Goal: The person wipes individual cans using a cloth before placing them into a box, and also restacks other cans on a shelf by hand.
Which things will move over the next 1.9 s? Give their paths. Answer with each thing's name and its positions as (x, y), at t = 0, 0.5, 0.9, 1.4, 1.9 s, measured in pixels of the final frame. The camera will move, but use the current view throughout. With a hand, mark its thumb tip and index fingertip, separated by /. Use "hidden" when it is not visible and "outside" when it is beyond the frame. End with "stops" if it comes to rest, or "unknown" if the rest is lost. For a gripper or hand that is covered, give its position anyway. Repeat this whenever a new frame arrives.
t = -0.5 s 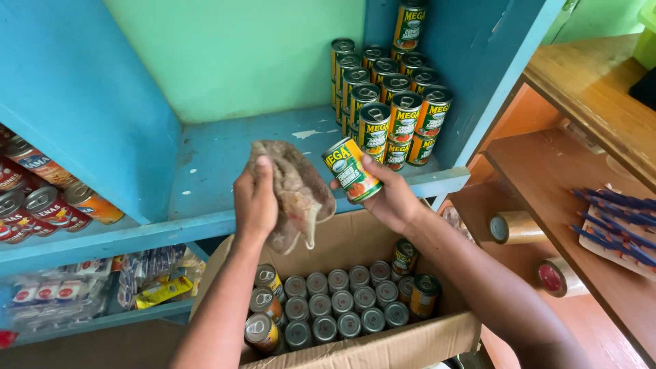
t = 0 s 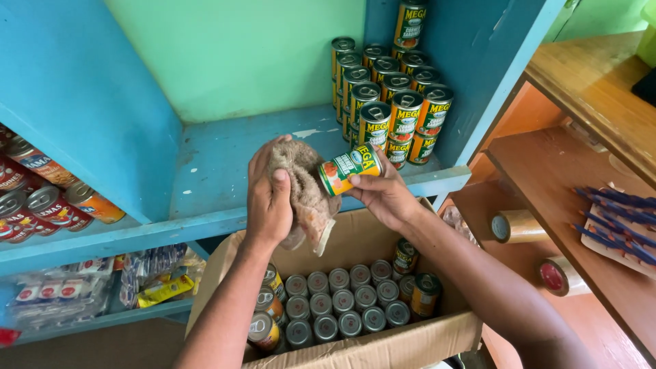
green and yellow Mega sardine can: (350, 169) (342, 178) (340, 183) (340, 185) (346, 154)
brownish wiping cloth: (304, 192) (326, 215) (325, 218) (319, 221) (307, 207)
left hand: (281, 168)/(293, 139) (300, 178)/(314, 148) (304, 181)/(317, 161) (308, 178)/(313, 175) (301, 170)/(298, 170)
right hand: (355, 181)/(356, 150) (340, 205)/(350, 154) (336, 196)/(347, 162) (334, 196)/(346, 164) (351, 175)/(365, 129)

